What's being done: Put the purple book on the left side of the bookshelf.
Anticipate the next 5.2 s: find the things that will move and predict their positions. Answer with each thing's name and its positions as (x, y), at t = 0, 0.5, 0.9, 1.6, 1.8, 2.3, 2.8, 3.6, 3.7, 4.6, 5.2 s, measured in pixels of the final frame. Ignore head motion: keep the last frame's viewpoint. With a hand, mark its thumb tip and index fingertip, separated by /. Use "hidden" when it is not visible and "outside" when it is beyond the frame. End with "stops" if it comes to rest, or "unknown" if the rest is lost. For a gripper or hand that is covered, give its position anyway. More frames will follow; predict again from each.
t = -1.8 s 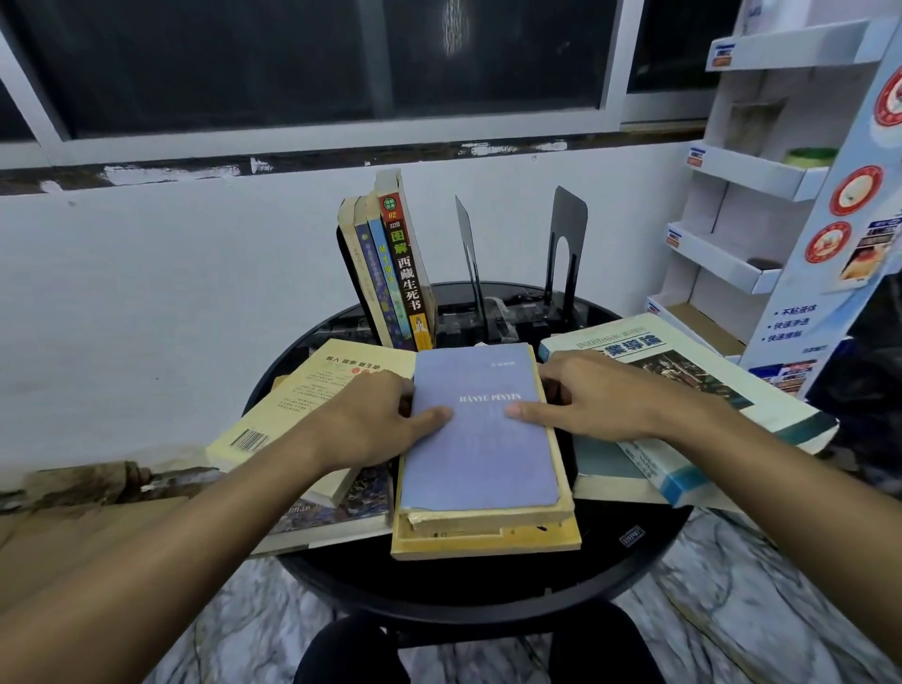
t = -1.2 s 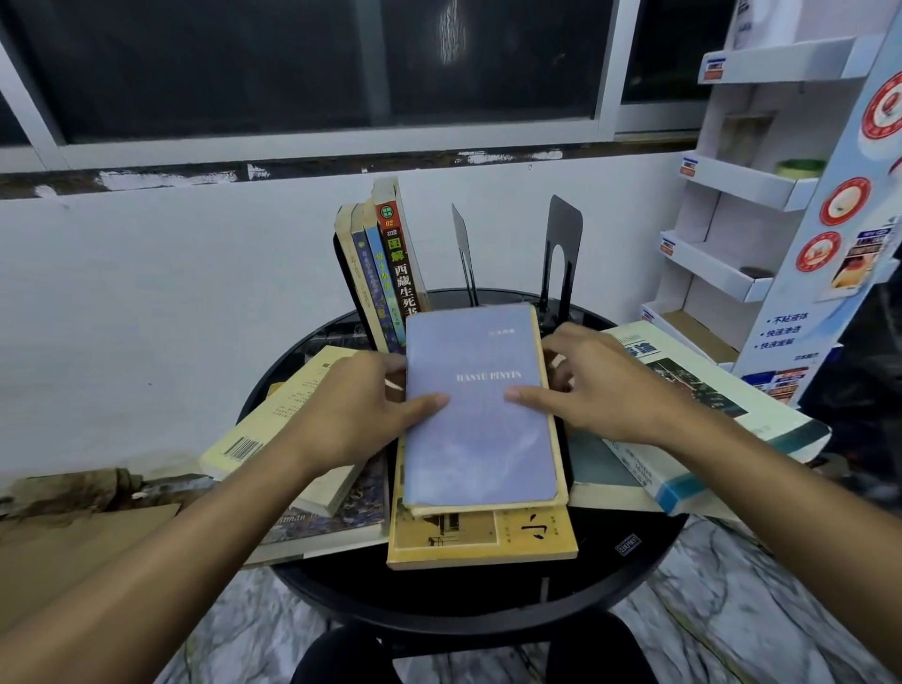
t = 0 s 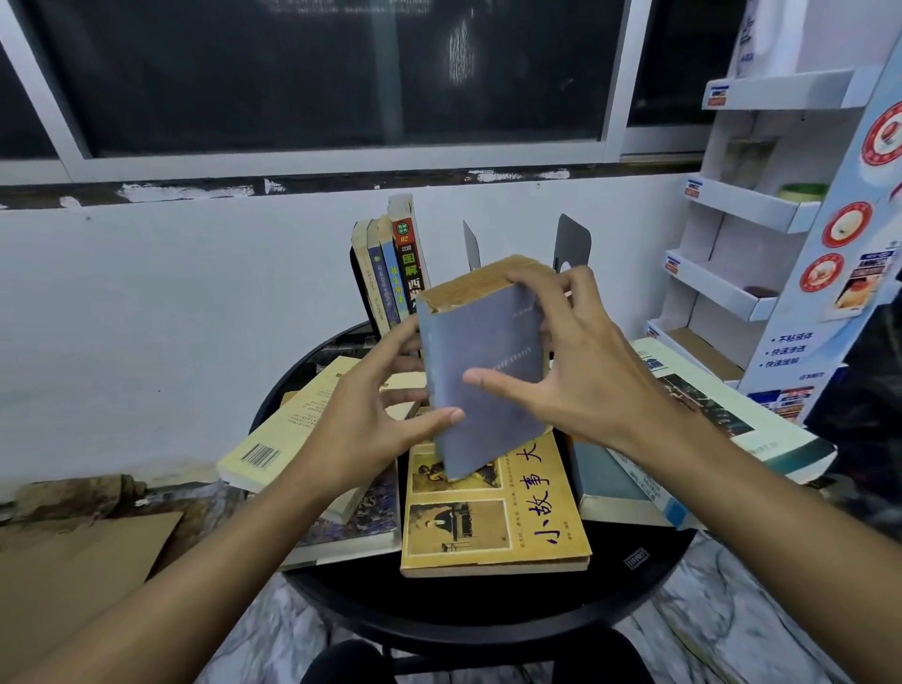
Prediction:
thick purple dictionary: (483, 367) (508, 375) (539, 365) (540, 360) (527, 347) (486, 301) (454, 283) (439, 293) stops
left hand: (462, 410)/(432, 309) (490, 431)/(472, 325) (552, 428)/(506, 313) (519, 392)/(507, 320) (457, 320)/(452, 267) (420, 255)/(418, 213) (411, 257)/(406, 233) (412, 257)/(405, 229) (412, 257)/(405, 230) (413, 257)/(405, 230) (401, 251)/(395, 215)
right hand: (475, 375)/(508, 268) (519, 367)/(512, 287) (547, 362)/(542, 285) (543, 327)/(548, 270) (529, 313)/(533, 256) (480, 263)/(481, 215) (443, 239)/(447, 203) (431, 261)/(441, 233) (433, 266)/(442, 237) (442, 297)/(430, 248) (439, 296)/(436, 235)

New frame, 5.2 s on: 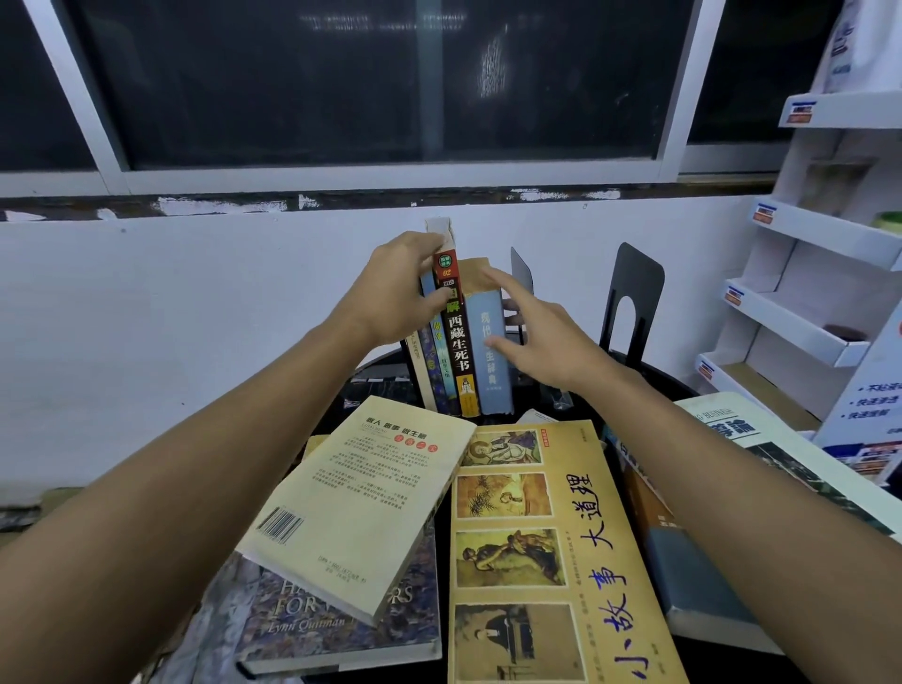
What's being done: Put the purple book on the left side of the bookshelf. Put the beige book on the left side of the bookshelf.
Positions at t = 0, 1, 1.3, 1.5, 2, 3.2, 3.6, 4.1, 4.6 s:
beige paperback book: (362, 503) (360, 507) (352, 507) (360, 506) (379, 498) (371, 438) (380, 417) (500, 406) (606, 389)
left hand: (448, 285)/(442, 244) (348, 456)/(349, 444) (343, 468)/(340, 458) (337, 478)/(325, 472) (338, 456)/(319, 431) (326, 395)/(322, 342) (343, 364)/(338, 310) (441, 349)/(438, 291) (502, 346)/(493, 274)
right hand: (488, 336)/(487, 267) (441, 489)/(455, 470) (434, 480)/(464, 474) (430, 468)/(451, 468) (433, 444)/(448, 431) (422, 395)/(444, 325) (425, 389)/(428, 277) (523, 373)/(524, 261) (601, 342)/(612, 240)

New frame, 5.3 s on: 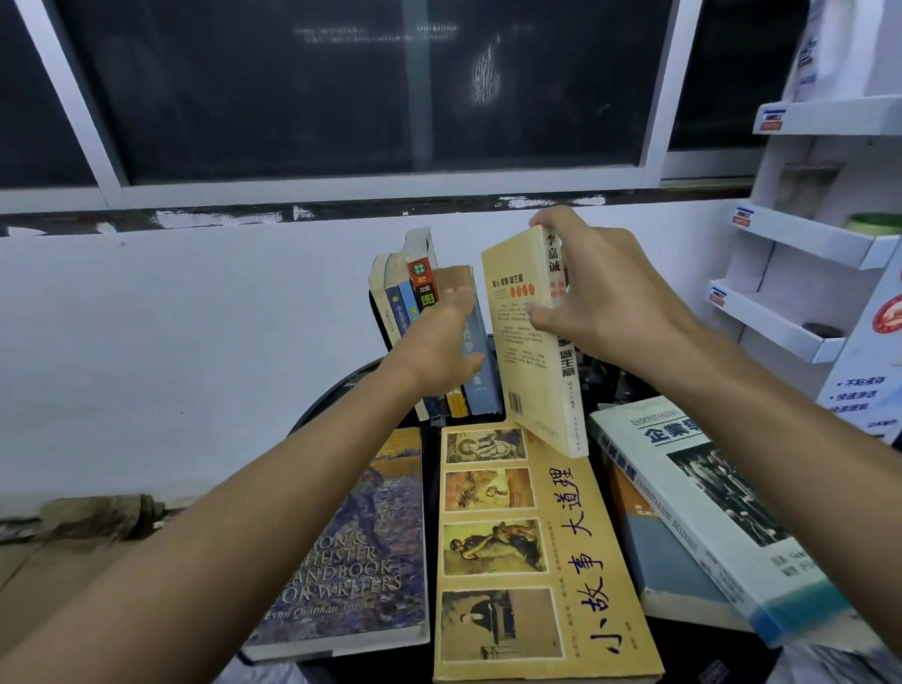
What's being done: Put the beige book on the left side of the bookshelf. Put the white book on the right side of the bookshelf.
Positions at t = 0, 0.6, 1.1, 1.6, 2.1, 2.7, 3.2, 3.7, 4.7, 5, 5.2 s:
beige paperback book: (534, 338) (497, 315) (493, 326) (495, 332) (493, 331) (493, 333) (502, 322) stops
white textbook with city photo and teal trim: (719, 505) (719, 505) (719, 505) (719, 505) (719, 505) (719, 505) (719, 505) (794, 509) (750, 470) (742, 468) (740, 468)
left hand: (482, 354)/(472, 292) (482, 358)/(470, 286) (479, 355)/(471, 286) (482, 355)/(469, 283) (482, 353)/(470, 282) (492, 350)/(477, 285) (545, 386)/(540, 347) (629, 445)/(605, 436) (641, 408)/(621, 421) (646, 408)/(612, 414) (641, 416)/(610, 416)
right hand: (531, 304)/(535, 232) (490, 300)/(495, 233) (489, 325)/(500, 270) (498, 344)/(488, 269) (503, 336)/(481, 267) (506, 336)/(482, 263) (601, 369)/(600, 348) (777, 454)/(810, 463) (780, 454)/(803, 468) (758, 418)/(754, 430) (749, 420)/(740, 424)

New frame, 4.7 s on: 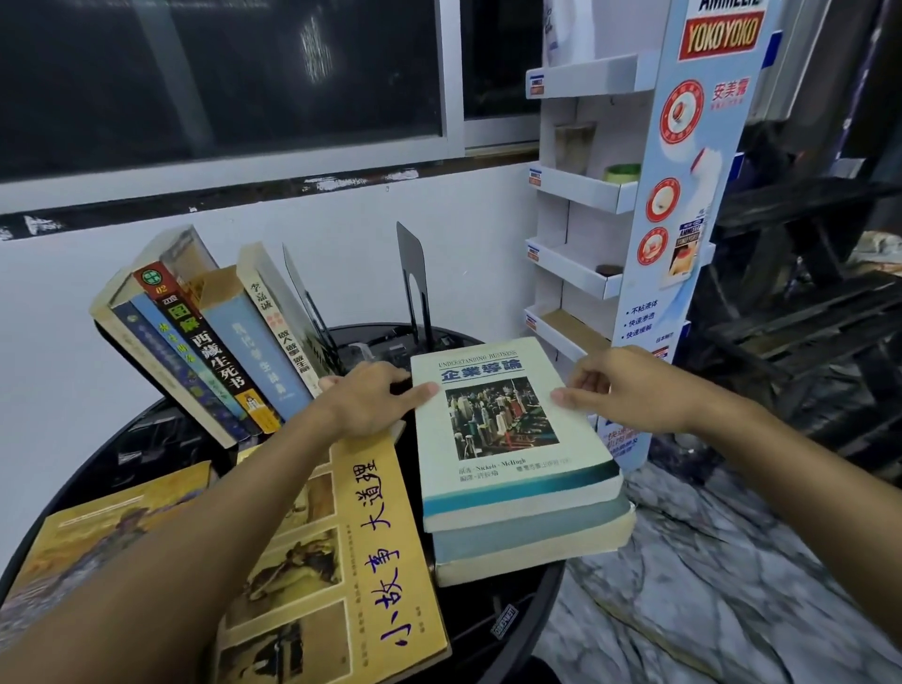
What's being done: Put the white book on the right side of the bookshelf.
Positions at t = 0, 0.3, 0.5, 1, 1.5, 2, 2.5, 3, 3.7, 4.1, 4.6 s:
white textbook with city photo and teal trim: (505, 423) (504, 422) (505, 421) (509, 413) (505, 364) (494, 332) (484, 345) (497, 367) (517, 353) (453, 335) (334, 301)
left hand: (438, 381)/(432, 395) (438, 381)/(425, 390) (438, 388)/(424, 392) (440, 380)/(424, 372) (425, 330)/(400, 284) (424, 317)/(394, 250) (444, 372)/(440, 295) (492, 420)/(474, 310) (555, 424)/(495, 309) (439, 370)/(421, 280) (276, 315)/(252, 241)
right hand: (551, 395)/(573, 401) (536, 365)/(541, 376) (531, 368)/(532, 373) (532, 361)/(531, 338) (551, 308)/(553, 254) (547, 289)/(568, 218) (450, 302)/(476, 198) (494, 284)/(490, 232) (512, 276)/(532, 206) (462, 234)/(484, 174) (333, 215)/(339, 178)

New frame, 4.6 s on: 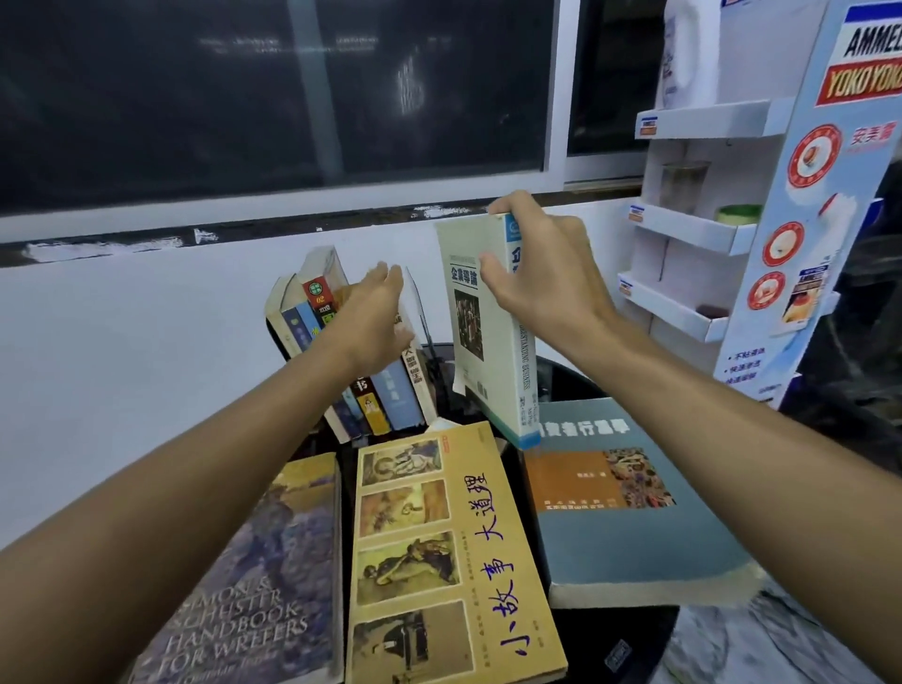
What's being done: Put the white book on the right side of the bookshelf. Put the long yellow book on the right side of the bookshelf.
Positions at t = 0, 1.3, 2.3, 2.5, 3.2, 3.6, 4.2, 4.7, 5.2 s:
white textbook with city photo and teal trim: (490, 324) (437, 322) (429, 327) (429, 327) (426, 337) stops
long yellow book with four pictures: (444, 557) (444, 557) (444, 557) (444, 557) (444, 557) (444, 557) (448, 554) (447, 556) (438, 525)
left hand: (409, 330)/(396, 264) (396, 327)/(388, 308) (400, 328)/(390, 303) (398, 328)/(389, 304) (369, 424)/(366, 401) (372, 484)/(364, 450) (389, 480)/(354, 493) (394, 484)/(372, 483) (370, 447)/(373, 415)
right hand: (486, 247)/(495, 216) (437, 280)/(446, 252) (439, 334)/(418, 260) (439, 333)/(419, 260) (472, 393)/(478, 380) (488, 458)/(493, 436) (474, 467)/(484, 457) (470, 469)/(495, 475) (478, 451)/(483, 437)

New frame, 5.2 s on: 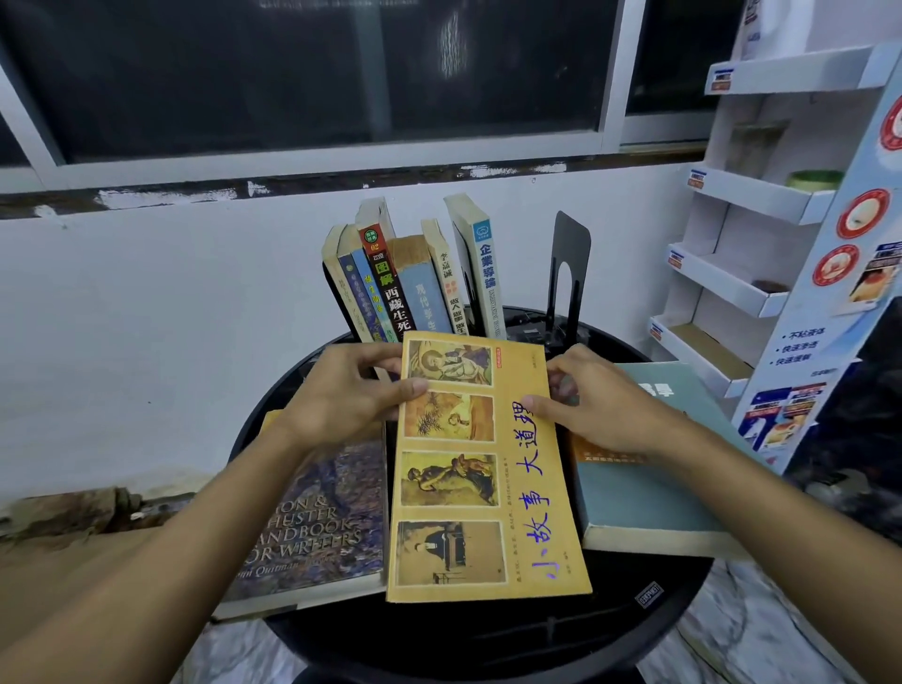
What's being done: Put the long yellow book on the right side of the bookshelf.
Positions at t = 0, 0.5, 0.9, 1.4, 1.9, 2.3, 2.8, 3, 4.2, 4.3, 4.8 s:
long yellow book with four pictures: (482, 463) (469, 355) (464, 342) (467, 358) (491, 364) (527, 359) (549, 341) (559, 315) (512, 268) (513, 272) (509, 277)
left hand: (421, 387)/(423, 358) (396, 305)/(381, 250) (398, 315)/(378, 258) (442, 367)/(447, 333) (481, 414)/(477, 316) (550, 409)/(522, 309) (513, 344)/(510, 275) (501, 296)/(498, 228) (491, 257)/(479, 238) stops
right hand: (522, 400)/(526, 388) (531, 302)/(544, 255) (527, 302)/(561, 234) (460, 327)/(494, 228) (489, 339)/(496, 236) (532, 301)/(544, 233) (570, 267)/(575, 208) (578, 235)/(580, 176) (510, 217)/(512, 180) (509, 222)/(510, 184) (506, 232)/(501, 192)

